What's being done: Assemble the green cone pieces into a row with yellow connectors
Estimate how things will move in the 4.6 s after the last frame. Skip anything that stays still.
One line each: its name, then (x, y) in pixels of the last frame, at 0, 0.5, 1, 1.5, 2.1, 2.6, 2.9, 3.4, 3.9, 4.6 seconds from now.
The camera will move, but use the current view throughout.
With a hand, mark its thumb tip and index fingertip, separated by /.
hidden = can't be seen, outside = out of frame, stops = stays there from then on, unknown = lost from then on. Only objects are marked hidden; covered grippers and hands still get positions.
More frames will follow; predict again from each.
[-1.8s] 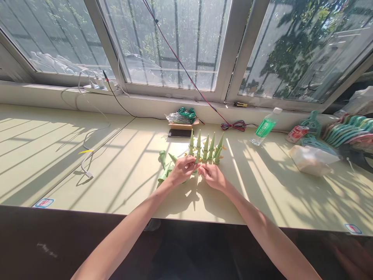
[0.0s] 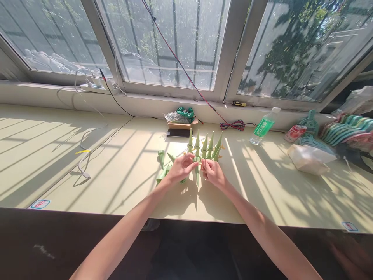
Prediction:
green cone piece: (197, 171) (196, 168) (194, 165) (196, 172) (197, 159) (196, 164) (197, 166) (199, 160) (198, 162) (196, 169)
left hand: (199, 163)/(196, 160) (198, 158)/(194, 161) (197, 157)/(194, 163) (199, 163)/(197, 163) (194, 155)/(193, 162) (195, 157)/(194, 173) (197, 160)/(193, 173) (200, 170)/(198, 168) (199, 166)/(199, 159) (200, 163)/(191, 171)

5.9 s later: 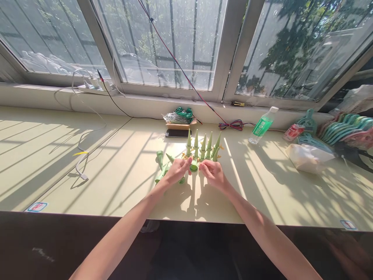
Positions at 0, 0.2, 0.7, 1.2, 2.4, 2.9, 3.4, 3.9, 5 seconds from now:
left hand: (193, 158)/(187, 175) (196, 160)/(185, 173) (198, 167)/(191, 172) (199, 170)/(201, 169) (199, 165)/(196, 170) (198, 166)/(196, 172) (197, 166)/(199, 168) (197, 172)/(192, 174) (188, 156)/(188, 161)
right hand: (200, 164)/(201, 173) (200, 164)/(202, 173) (200, 162)/(204, 175) (199, 163)/(209, 173) (199, 165)/(203, 171) (199, 166)/(201, 170) (199, 166)/(201, 170) (207, 156)/(206, 165) (208, 156)/(210, 166)

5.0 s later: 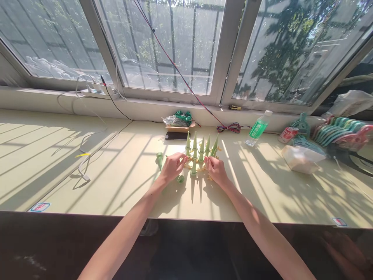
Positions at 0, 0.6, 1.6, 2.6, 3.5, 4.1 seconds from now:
left hand: (188, 157)/(187, 162) (185, 162)/(187, 166) (188, 164)/(190, 167) (192, 162)/(194, 163) (197, 166)/(197, 168) (187, 157)/(188, 160)
right hand: (207, 158)/(208, 167) (205, 160)/(211, 169) (206, 161)/(208, 170) (202, 167)/(201, 170) (201, 169)/(198, 169) (206, 163)/(205, 165)

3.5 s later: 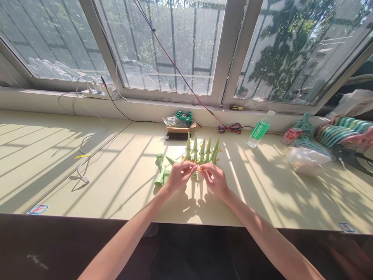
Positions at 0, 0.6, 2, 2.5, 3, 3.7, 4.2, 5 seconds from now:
left hand: (198, 168)/(198, 170) (188, 158)/(188, 162) (193, 167)/(192, 169) (193, 163)/(191, 169) (193, 164)/(192, 168) (194, 164)/(192, 167) (196, 166)/(195, 169) (197, 167)/(196, 170)
right hand: (202, 171)/(199, 171) (207, 165)/(206, 167) (206, 165)/(206, 167) (206, 164)/(206, 167) (205, 166)/(205, 168) (206, 166)/(205, 169) (203, 169)/(203, 170) (203, 169)/(201, 170)

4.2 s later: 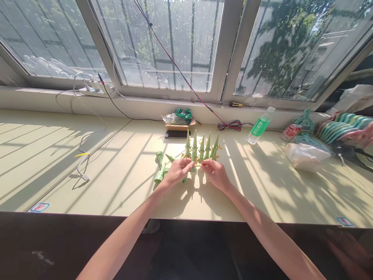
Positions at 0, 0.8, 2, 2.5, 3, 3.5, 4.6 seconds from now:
right hand: (203, 166)/(202, 167) (202, 167)/(201, 167) (202, 165)/(204, 174) (200, 167)/(201, 166) (202, 164)/(205, 176) (202, 166)/(204, 174) (200, 167)/(201, 167)

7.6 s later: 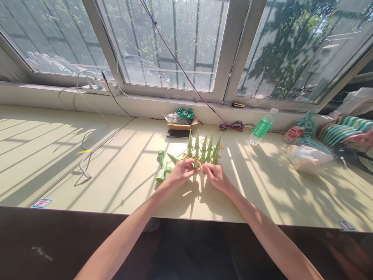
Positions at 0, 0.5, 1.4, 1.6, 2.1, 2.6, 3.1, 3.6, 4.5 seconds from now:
green cone piece: (196, 163) (192, 158) (178, 143) (180, 145) stops
green cone piece: (173, 159) (173, 159) (173, 159) (173, 159) (173, 159) (173, 159) (173, 159) (181, 168) (201, 160)
left hand: (201, 170)/(200, 170) (199, 166)/(196, 166) (182, 148)/(177, 150) (184, 150)/(178, 151) (179, 150)/(176, 147) (180, 155)/(185, 157) (182, 156)/(180, 160) (182, 165)/(180, 164) (198, 170)/(199, 164)
right hand: (203, 165)/(207, 177) (207, 162)/(211, 173) (206, 164)/(212, 173) (206, 163)/(212, 173) (206, 163)/(211, 173) (206, 163)/(213, 172) (206, 163)/(213, 173) (206, 164)/(213, 172) (200, 168)/(199, 165)

